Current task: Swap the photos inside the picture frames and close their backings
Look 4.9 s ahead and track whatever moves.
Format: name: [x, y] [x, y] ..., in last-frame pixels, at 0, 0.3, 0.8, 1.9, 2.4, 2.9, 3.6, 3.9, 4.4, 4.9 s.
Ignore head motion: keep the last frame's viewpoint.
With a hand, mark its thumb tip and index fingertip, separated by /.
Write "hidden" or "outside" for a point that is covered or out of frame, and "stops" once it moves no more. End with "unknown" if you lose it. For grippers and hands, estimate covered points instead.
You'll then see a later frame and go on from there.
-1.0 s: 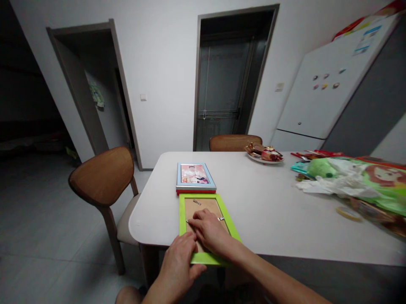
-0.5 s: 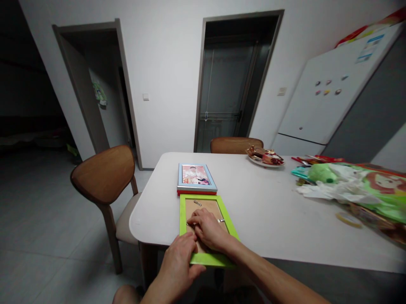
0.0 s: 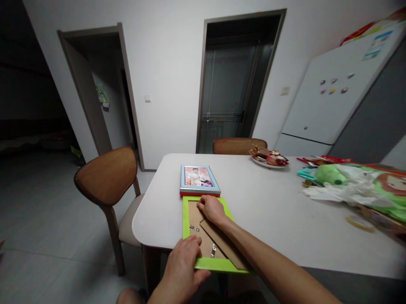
green picture frame: [211, 231] [211, 231] [213, 232] [275, 217] [275, 215] stops
light blue picture frame: [199, 177] [199, 177] [199, 177] [199, 177] [199, 177] [196, 185] [214, 232] [214, 227] [208, 226] [211, 229]
brown backing board of the blue frame: hidden hidden hidden hidden hidden hidden [217, 232] [219, 228] [211, 226] [212, 229]
left hand: [205, 273]/[205, 250] [204, 275]/[204, 246] [219, 278]/[224, 254] [266, 241]/[259, 221] [224, 221]/[217, 207] [193, 197]/[192, 196] [228, 264]/[243, 250] [234, 270]/[245, 254] [215, 265]/[211, 244] [203, 267]/[207, 249]
right hand: [200, 204]/[201, 206] [200, 201]/[202, 203] [224, 208]/[222, 209] [296, 216]/[293, 209] [242, 201]/[240, 192] [202, 205]/[199, 200] [242, 223]/[228, 210] [238, 230]/[234, 216] [230, 223]/[227, 222] [225, 217]/[223, 221]

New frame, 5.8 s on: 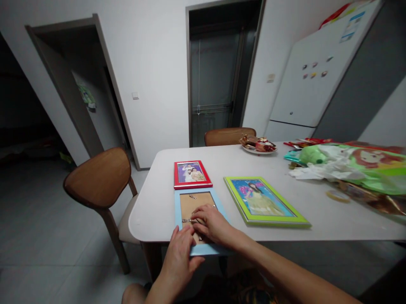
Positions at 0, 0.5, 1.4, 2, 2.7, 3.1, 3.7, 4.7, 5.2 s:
light blue picture frame: [201, 220] [201, 220] [200, 220] [206, 220] [206, 219] [207, 216] [210, 219] stops
brown backing board of the blue frame: [201, 219] [201, 219] [198, 218] [165, 218] [157, 223] [151, 222] stops
pink couple photo with cream backing sheet: hidden hidden hidden [204, 218] [205, 218] [203, 213] [180, 214] [174, 194] [214, 216]
left hand: [197, 257]/[199, 235] [196, 256]/[199, 239] [198, 258]/[198, 240] [154, 221]/[149, 212] [162, 224]/[159, 211] [220, 242]/[224, 216] [165, 235]/[163, 222] [167, 208]/[170, 202] [194, 232]/[187, 214]
right hand: [194, 225]/[190, 223] [184, 217]/[185, 217] [207, 226]/[200, 213] [214, 211]/[212, 201] [224, 211]/[222, 199] [218, 206]/[220, 189] [226, 211]/[224, 200] [199, 203]/[196, 203] [222, 205]/[214, 195]

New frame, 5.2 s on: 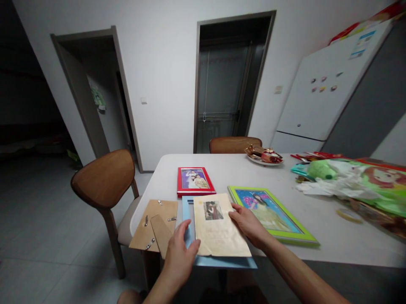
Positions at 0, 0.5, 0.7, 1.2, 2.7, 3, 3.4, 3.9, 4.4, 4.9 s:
brown backing board of the blue frame: [157, 226] [157, 226] [157, 226] [157, 226] [209, 226] stops
pink couple photo with cream backing sheet: [218, 225] [209, 223] [210, 223] [209, 226] hidden hidden hidden hidden hidden hidden
left hand: [196, 239]/[190, 221] [202, 257]/[204, 239] [203, 258]/[205, 241] [193, 258]/[196, 236] [206, 260]/[207, 250] [206, 269]/[205, 254] [206, 267]/[205, 252] [204, 268]/[204, 251] [203, 268]/[203, 249] [202, 269]/[202, 241]
right hand: [226, 215]/[218, 203] [219, 211]/[213, 202] [219, 211]/[214, 204] [217, 215]/[219, 203] [227, 246]/[216, 234] [226, 224]/[220, 219] [226, 222]/[221, 222] [218, 254]/[208, 251] [210, 241]/[201, 233] [198, 231]/[189, 230]

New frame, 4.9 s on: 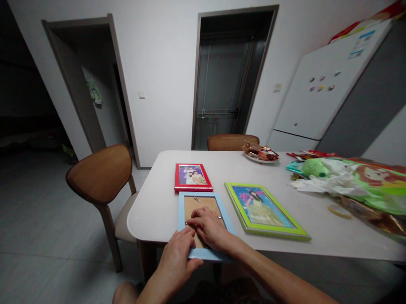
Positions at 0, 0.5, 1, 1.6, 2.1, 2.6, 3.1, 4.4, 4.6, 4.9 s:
light blue picture frame: [206, 223] [206, 225] [205, 225] [211, 208] [250, 193] [261, 203] stops
red picture frame: [192, 176] [192, 176] [192, 176] [192, 176] [192, 176] [192, 176] [192, 175] [201, 226] stops
brown backing board of the blue frame: [205, 222] [205, 224] [205, 224] [211, 208] hidden hidden hidden hidden hidden hidden
pink couple photo with cream backing sheet: hidden hidden hidden hidden [251, 193] [260, 202] stops
left hand: [198, 263]/[198, 236] [198, 265]/[198, 245] [198, 264]/[198, 241] [210, 242]/[211, 224] [240, 212]/[225, 191] [249, 223]/[238, 204] [195, 202]/[189, 195] [225, 262]/[230, 250] [217, 264]/[221, 248] [196, 264]/[197, 249]
right hand: [195, 227]/[186, 225] [196, 198]/[198, 201] [198, 197]/[199, 198] [232, 206]/[223, 204] [265, 199]/[259, 189] [276, 198]/[273, 191] [198, 191]/[195, 182] [220, 221]/[216, 205] [221, 222]/[215, 209] [219, 220]/[212, 216]

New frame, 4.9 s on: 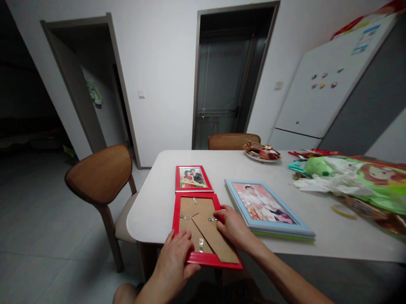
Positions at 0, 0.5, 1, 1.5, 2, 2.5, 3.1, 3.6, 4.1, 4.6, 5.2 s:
brown backing board of the red frame: [202, 225] [202, 226] [201, 226] [200, 226] [202, 227] [200, 222] [156, 219] [158, 222] [153, 221] stops
purple wedding photo with cream backing sheet: hidden hidden hidden hidden hidden hidden [203, 225] [204, 225] [201, 216] [169, 219] [172, 221]
left hand: [196, 266]/[197, 250] [196, 265]/[197, 244] [195, 266]/[196, 250] [197, 267]/[197, 249] [196, 267]/[197, 251] [194, 250]/[189, 227] [147, 220]/[146, 211] [154, 223]/[153, 209] [218, 244]/[222, 223] [152, 229]/[145, 215] [150, 240]/[151, 228]
right hand: [220, 220]/[213, 217] [211, 235]/[202, 229] [196, 229]/[190, 228] [188, 209]/[188, 209] [196, 216]/[195, 211] [207, 225]/[200, 212] [217, 218]/[214, 207] [223, 217]/[220, 199] [218, 210]/[219, 192] [224, 215]/[219, 202] [222, 218]/[217, 207]

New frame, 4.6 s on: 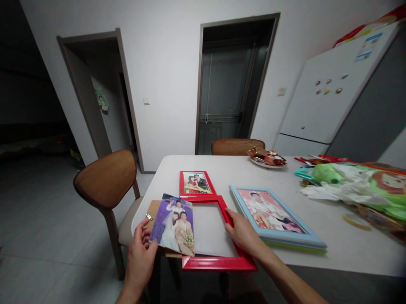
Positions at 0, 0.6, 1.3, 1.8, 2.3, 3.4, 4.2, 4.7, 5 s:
brown backing board of the red frame: [159, 225] [159, 225] [159, 225] [159, 225] [159, 225] [161, 228] [195, 222] [211, 230] [210, 228]
purple wedding photo with cream backing sheet: [174, 225] [177, 227] [174, 220] [202, 221] [210, 227] [211, 231] [216, 214] hidden hidden
left hand: [158, 235]/[151, 220] [156, 245]/[157, 234] [178, 242]/[184, 219] [188, 223]/[180, 209] [199, 255]/[200, 236] [158, 258]/[163, 231] [190, 248]/[193, 231] [210, 257]/[210, 240] [211, 268]/[207, 245]
right hand: [229, 223]/[224, 209] [227, 225]/[222, 214] [188, 213]/[189, 195] [216, 217]/[211, 204] [220, 214]/[211, 207] [200, 221]/[199, 219] [223, 247]/[208, 225] [235, 256]/[222, 242] [229, 250]/[218, 240]

